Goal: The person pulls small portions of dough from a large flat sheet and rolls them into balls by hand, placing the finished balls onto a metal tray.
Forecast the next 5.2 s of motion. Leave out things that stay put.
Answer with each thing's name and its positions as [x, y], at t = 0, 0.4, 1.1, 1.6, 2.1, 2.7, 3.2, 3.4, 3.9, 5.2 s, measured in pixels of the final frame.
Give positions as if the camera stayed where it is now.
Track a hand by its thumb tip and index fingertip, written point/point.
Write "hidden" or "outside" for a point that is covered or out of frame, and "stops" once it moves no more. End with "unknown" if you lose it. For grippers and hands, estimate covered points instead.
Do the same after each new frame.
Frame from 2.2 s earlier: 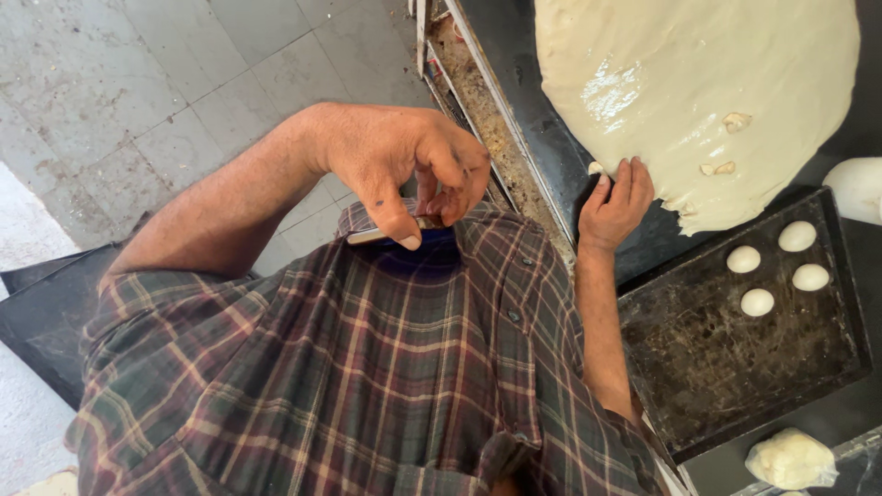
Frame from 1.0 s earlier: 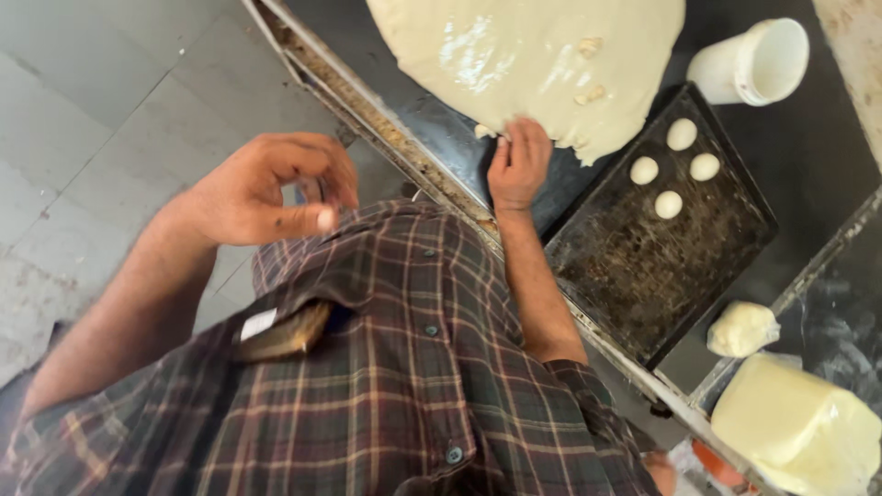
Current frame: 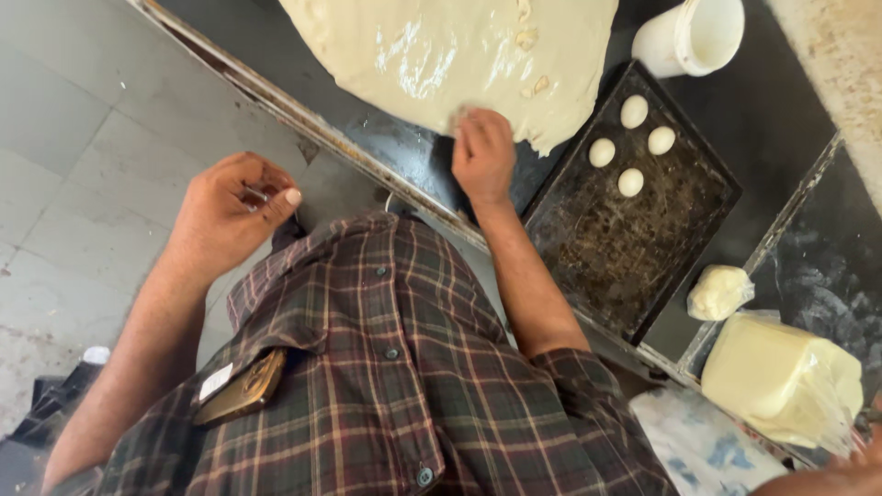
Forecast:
small dough ball: hidden hidden [475, 156] [465, 149] [464, 150] [518, 220] [488, 207] [521, 174] [486, 213] [546, 200]
left hand: [297, 199]/[289, 193] [310, 203]/[302, 201] [265, 201]/[259, 197] [297, 193]/[293, 192] [340, 187]/[333, 187] [312, 180]/[311, 181] [327, 176]/[324, 179] [323, 184]/[321, 186] [330, 163]/[332, 169] [549, 184]/[559, 55]
right hand: [462, 129]/[465, 115] [435, 133]/[437, 122] [465, 169]/[486, 153] [449, 154]/[466, 142] [454, 153]/[457, 150] [502, 223]/[506, 221] [479, 188]/[489, 186] [499, 170]/[505, 171] [477, 183]/[491, 181] [525, 188]/[525, 189]

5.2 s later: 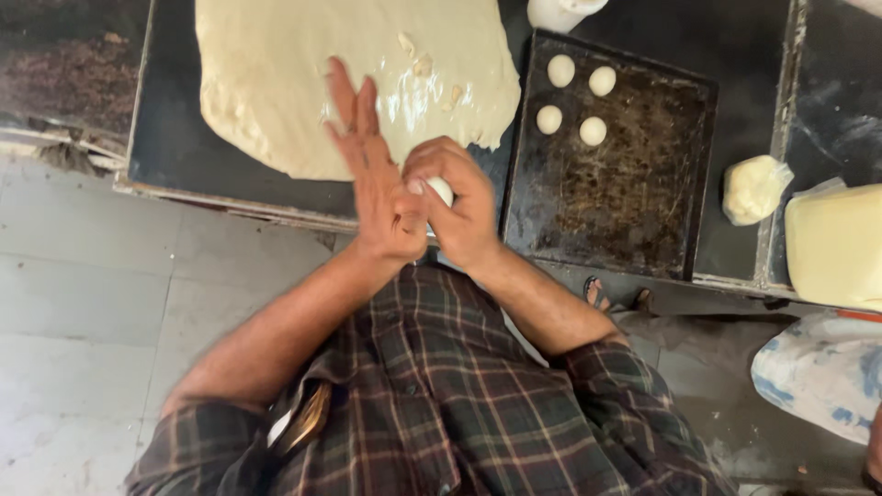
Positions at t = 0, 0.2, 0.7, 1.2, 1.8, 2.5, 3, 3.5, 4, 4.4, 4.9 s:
small dough ball: [437, 192] [487, 183] [445, 185] [462, 206] [429, 203] [392, 198] [417, 208] [405, 248] [418, 234] [414, 240] [423, 237]
left hand: [408, 184]/[359, 87] [317, 174]/[281, 125] [188, 241]/[187, 210] [169, 278]/[183, 254] [206, 252]/[225, 231] [280, 140]/[368, 100] [327, 159]/[404, 112] [304, 174]/[375, 113] [319, 170]/[387, 126] [319, 170]/[392, 114] [315, 170]/[382, 119]
right hand: [417, 191]/[419, 192] [474, 176]/[476, 171] [435, 125]/[509, 72] [438, 212]/[447, 205] [416, 211]/[423, 208] [371, 193]/[379, 185] [393, 220]/[397, 217] [382, 223]/[385, 220] [395, 214]/[399, 204] [391, 219]/[400, 215] [405, 216]/[409, 208]

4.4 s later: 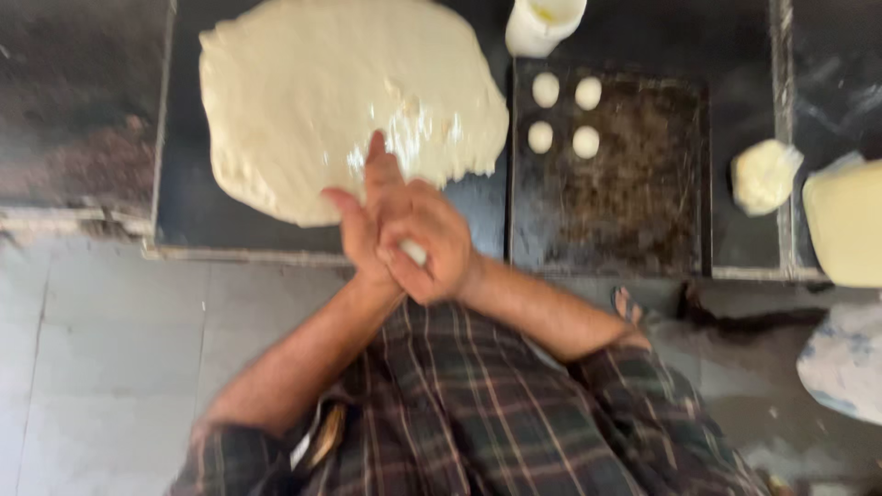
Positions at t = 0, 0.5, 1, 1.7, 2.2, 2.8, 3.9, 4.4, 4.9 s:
small dough ball: [412, 252] [421, 248] [421, 232] [726, 40] [619, 93] stops
small dough ball: hidden hidden hidden hidden hidden hidden [395, 205] [409, 200] [452, 213]
left hand: [317, 196]/[381, 138] [313, 197]/[374, 144] [352, 194]/[393, 126] [346, 207]/[304, 179] [226, 280]/[201, 270] [252, 282]/[238, 262] [236, 344]/[232, 331] [275, 278]/[275, 265] [251, 310]/[253, 298]
right hand: [383, 233]/[390, 228] [396, 228]/[399, 221] [404, 236]/[413, 227] [722, 24]/[722, 28] [637, 98]/[654, 75] [372, 224]/[367, 212] [391, 221]/[390, 213] [403, 218]/[398, 216] [433, 215]/[440, 207]

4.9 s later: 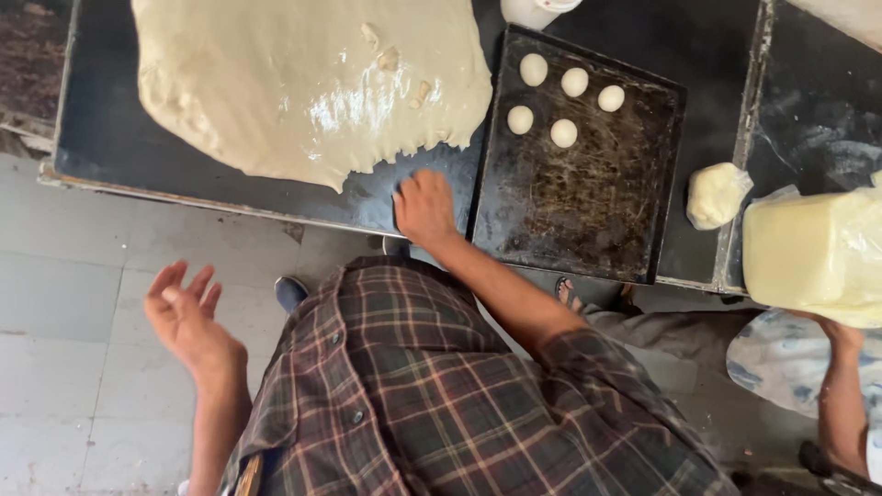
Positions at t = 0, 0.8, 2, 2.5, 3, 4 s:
small dough ball: [419, 196] [390, 214] [399, 190] [420, 180] [431, 195] [382, 256]
left hand: [164, 282]/[168, 266] [171, 271]/[168, 257] [180, 268]/[163, 256] [175, 280]/[161, 271] [182, 262]/[171, 248] [281, 164]/[366, 85]
right hand: [395, 192]/[404, 185] [379, 208]/[385, 203] [389, 121]/[435, 72] [398, 189]/[408, 186] [400, 179]/[409, 180] [345, 236]/[360, 238]

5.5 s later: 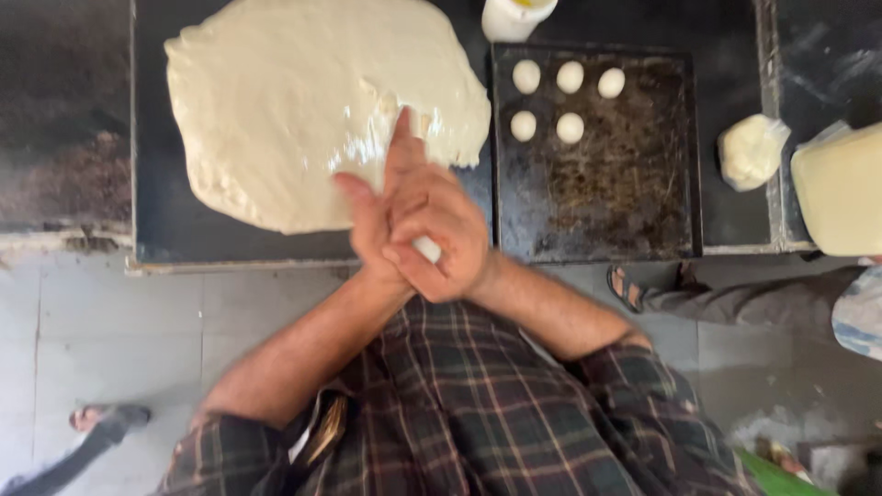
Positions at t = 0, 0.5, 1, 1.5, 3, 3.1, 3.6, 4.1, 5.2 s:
small dough ball: [426, 249] [429, 251] [514, 200] [570, 149] stops
small dough ball: hidden hidden hidden hidden hidden hidden hidden [342, 245] [413, 232]
left hand: [330, 187]/[402, 123] [311, 197]/[377, 113] [473, 262]/[430, 118] [276, 277]/[238, 253] [247, 354]/[235, 340] [248, 356]/[238, 342] [250, 373]/[239, 360] [263, 331]/[253, 317] [251, 325]/[248, 311]
right hand: [390, 234]/[402, 227] [395, 226]/[405, 220] [487, 193]/[489, 191] [590, 146]/[602, 127] [348, 247]/[338, 237] [350, 246]/[341, 238] [353, 263]/[346, 243] [348, 255]/[340, 249] [414, 234]/[420, 230]

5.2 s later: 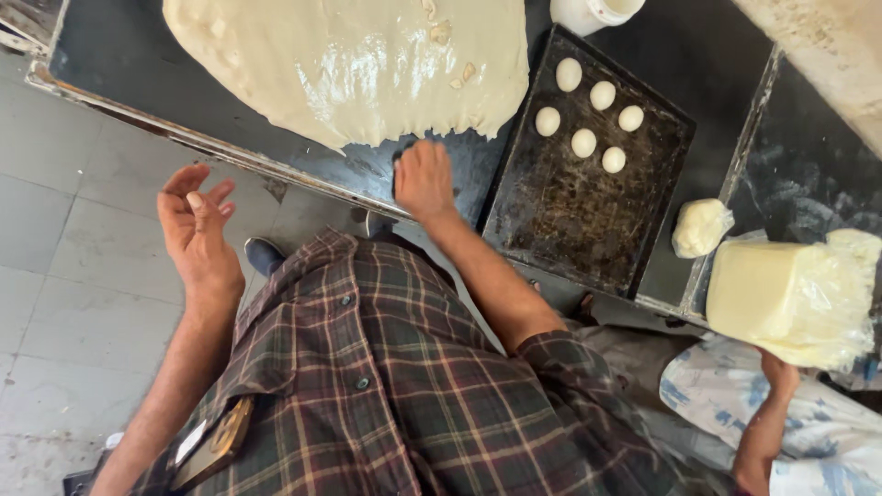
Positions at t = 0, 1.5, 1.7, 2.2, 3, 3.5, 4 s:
small dough ball: [419, 165] [412, 158] [427, 177] [427, 177] [467, 185] [416, 176] [416, 318]
left hand: [198, 193]/[193, 171] [182, 194]/[185, 172] [172, 190]/[174, 169] [153, 203]/[156, 183] [157, 205]/[160, 182] [189, 152]/[221, 127] [304, 149]/[406, 60]
right hand: [414, 167]/[422, 166] [398, 168]/[407, 167] [533, 97]/[538, 43] [452, 114]/[465, 97] [435, 155]/[448, 159] [392, 178]/[405, 174] [375, 227]/[386, 224]

